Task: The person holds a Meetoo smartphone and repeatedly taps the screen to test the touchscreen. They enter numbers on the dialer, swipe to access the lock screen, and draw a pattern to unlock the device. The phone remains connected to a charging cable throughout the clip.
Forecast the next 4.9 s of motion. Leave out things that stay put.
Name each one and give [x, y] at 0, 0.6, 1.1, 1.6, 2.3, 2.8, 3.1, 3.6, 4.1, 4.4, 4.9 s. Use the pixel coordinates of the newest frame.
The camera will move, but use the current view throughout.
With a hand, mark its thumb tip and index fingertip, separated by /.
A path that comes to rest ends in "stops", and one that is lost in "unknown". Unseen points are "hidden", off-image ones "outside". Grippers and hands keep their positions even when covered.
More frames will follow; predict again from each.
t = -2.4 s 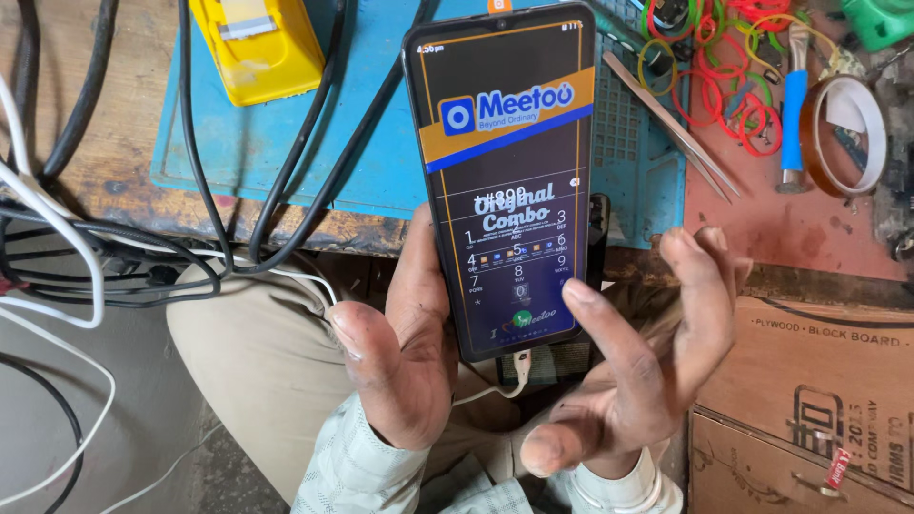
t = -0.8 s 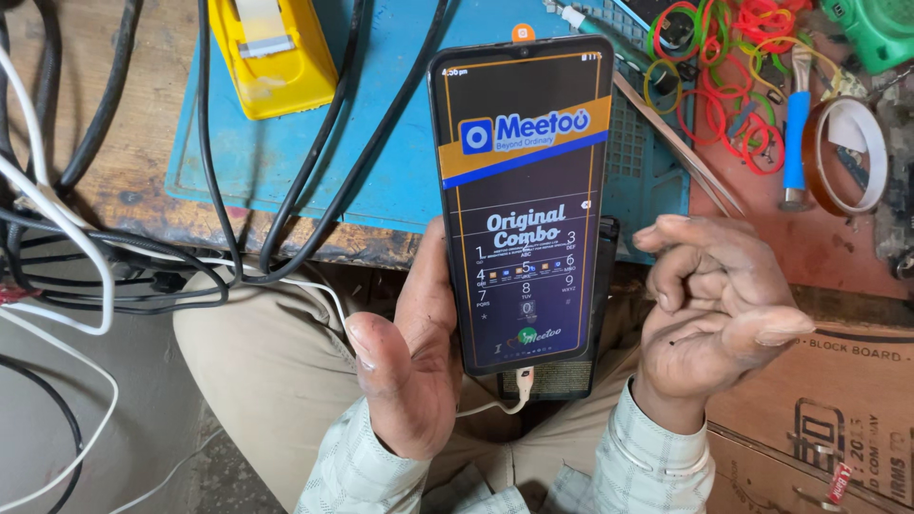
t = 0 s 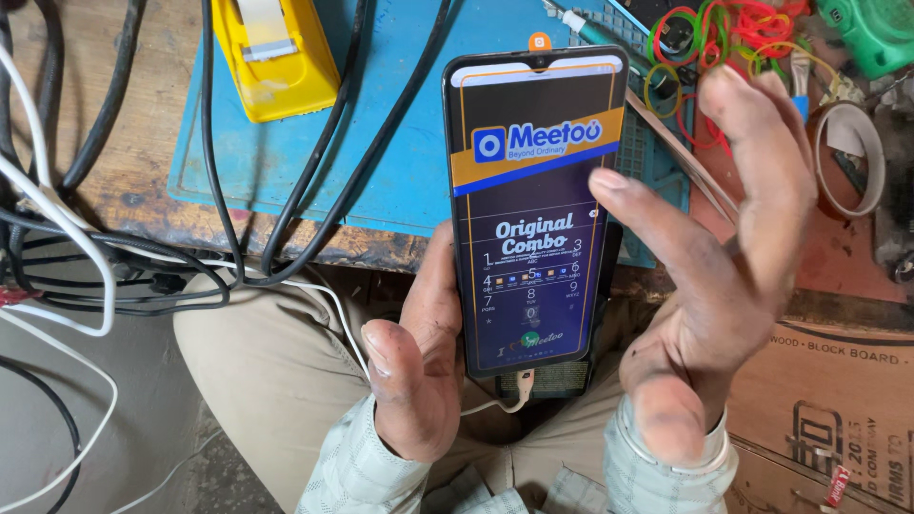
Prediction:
black smartphone with Meetoo screen film: [533, 213] [508, 251] [495, 270] [491, 168] [465, 105] [486, 91] [469, 79] [470, 60] [468, 57] [462, 52] [459, 58]
left hand: [335, 336]/[465, 215] [320, 382]/[444, 246] [341, 386]/[476, 249] [372, 238]/[465, 172] [349, 155]/[430, 115] [387, 132]/[473, 107] [365, 116]/[445, 90] [372, 90]/[458, 74] [372, 80]/[461, 61] [366, 83]/[451, 72] [354, 97]/[431, 73]
right hand: [642, 510]/[576, 188] [511, 494]/[529, 220] outside/[568, 328] [514, 295]/[517, 152] [471, 179]/[495, 62] [543, 273]/[510, 186] [494, 152]/[486, 71] [542, 178]/[466, 85] [490, 102]/[480, 38] [547, 191]/[494, 106] [510, 156]/[475, 60]

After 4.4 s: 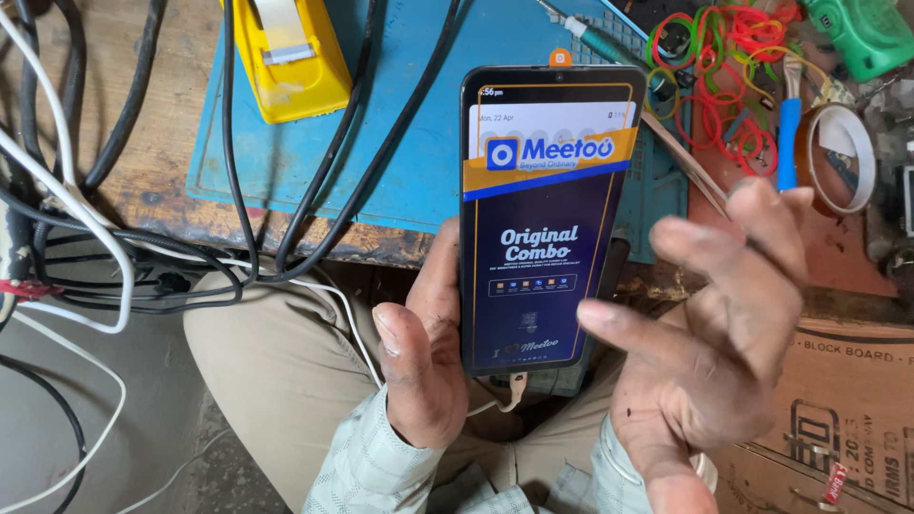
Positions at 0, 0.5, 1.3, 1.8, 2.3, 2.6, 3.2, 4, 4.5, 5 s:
black smartphone with Meetoo screen film: [543, 221] [532, 221] [541, 211] [517, 203] [505, 214] [497, 219] [506, 193] [483, 176] [488, 187] [484, 189]
left hand: [371, 313]/[508, 218] [348, 319]/[474, 212] [367, 299]/[486, 198] [349, 295]/[493, 192] [328, 304]/[457, 204] [327, 297]/[460, 206] [339, 262]/[492, 183] [309, 242]/[464, 171] [314, 266]/[458, 185] [312, 268]/[453, 184]
right hand: outside/[587, 301] outside/[565, 236] [638, 502]/[603, 275] [624, 496]/[587, 291] [574, 511]/[550, 254] [534, 436]/[660, 112] [581, 429]/[588, 153] [511, 374]/[526, 102] [429, 362]/[458, 129] [510, 377]/[549, 144]

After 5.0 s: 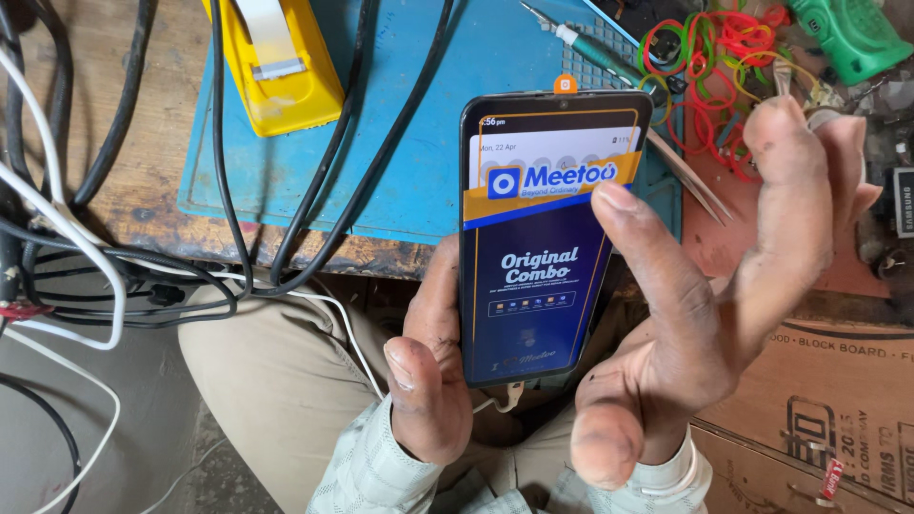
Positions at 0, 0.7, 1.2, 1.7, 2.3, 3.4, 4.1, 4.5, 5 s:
black smartphone with Meetoo screen film: [544, 240] [556, 226] [551, 209] [555, 199] [539, 187] [566, 265] [567, 150] [562, 156] [547, 211]
left hand: [385, 347]/[497, 225] [398, 329]/[514, 214] [397, 306]/[514, 204] [408, 297]/[527, 197] [386, 276]/[516, 184] [416, 388]/[525, 245] [436, 221]/[522, 152] [443, 250]/[517, 166] [408, 327]/[495, 207]
right hand: [631, 472]/[618, 195] [636, 483]/[585, 232] [612, 449]/[578, 123] [612, 426]/[569, 128] [663, 464]/[592, 269] [721, 482]/[687, 190] [669, 356]/[668, 150] [580, 449]/[534, 293] outside/[582, 312]

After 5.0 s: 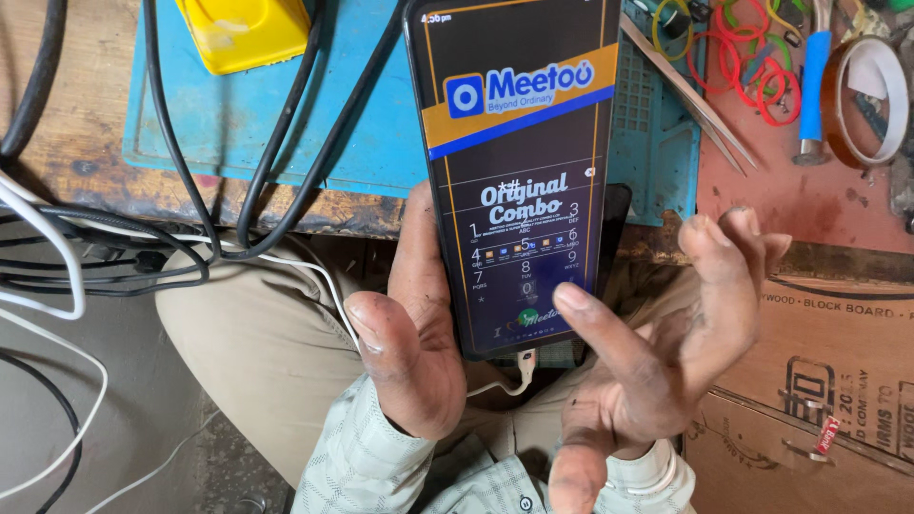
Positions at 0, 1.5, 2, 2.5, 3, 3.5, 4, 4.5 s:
black smartphone with Meetoo screen film: [518, 171] [424, 240] [397, 268] [406, 311] [439, 324] [456, 341] [465, 315] [465, 313]
left hand: [339, 309]/[467, 168] [174, 409]/[365, 218] [113, 460]/[394, 221] outside/[388, 254] outside/[395, 279] outside/[403, 294] outside/[429, 266] outside/[410, 279]
right hand: outside/[562, 287] outside/[583, 365] [746, 486]/[688, 266] [707, 404]/[652, 303] [715, 400]/[682, 343] [736, 403]/[696, 357] [744, 374]/[702, 337] [738, 380]/[692, 340]

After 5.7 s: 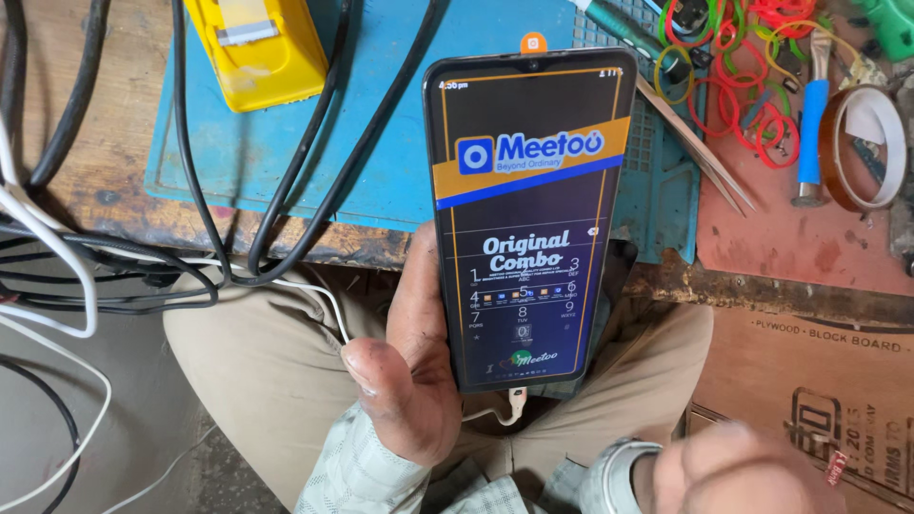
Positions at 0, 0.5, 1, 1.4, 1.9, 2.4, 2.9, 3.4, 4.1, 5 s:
black smartphone with Meetoo screen film: [528, 223] [557, 191] [551, 187] [545, 244] [528, 272] [512, 298] [545, 284] [565, 269] [592, 245] [606, 244]
left hand: [337, 351]/[483, 198] [394, 296]/[510, 173] [387, 291]/[504, 177] [381, 380]/[492, 223] unknown

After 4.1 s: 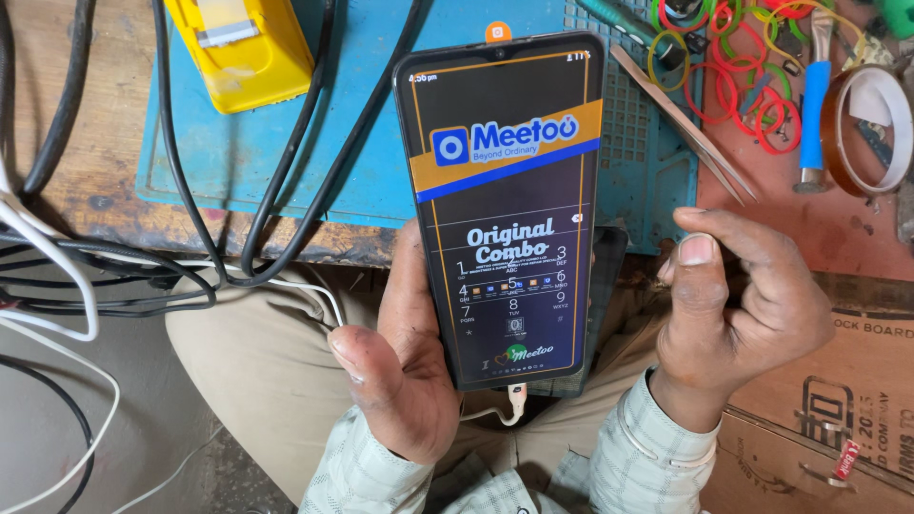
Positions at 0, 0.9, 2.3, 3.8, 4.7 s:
black smartphone with Meetoo screen film: [507, 213] [528, 213] [610, 245] [600, 224] [579, 192]
left hand: [318, 338]/[453, 201] [358, 323]/[469, 196] [496, 316]/[567, 220] [491, 308]/[543, 209] [474, 279]/[528, 185]
right hand: [701, 235]/[695, 222] [711, 231]/[709, 219] [746, 248]/[738, 239] [750, 234]/[746, 221] [642, 307]/[698, 186]

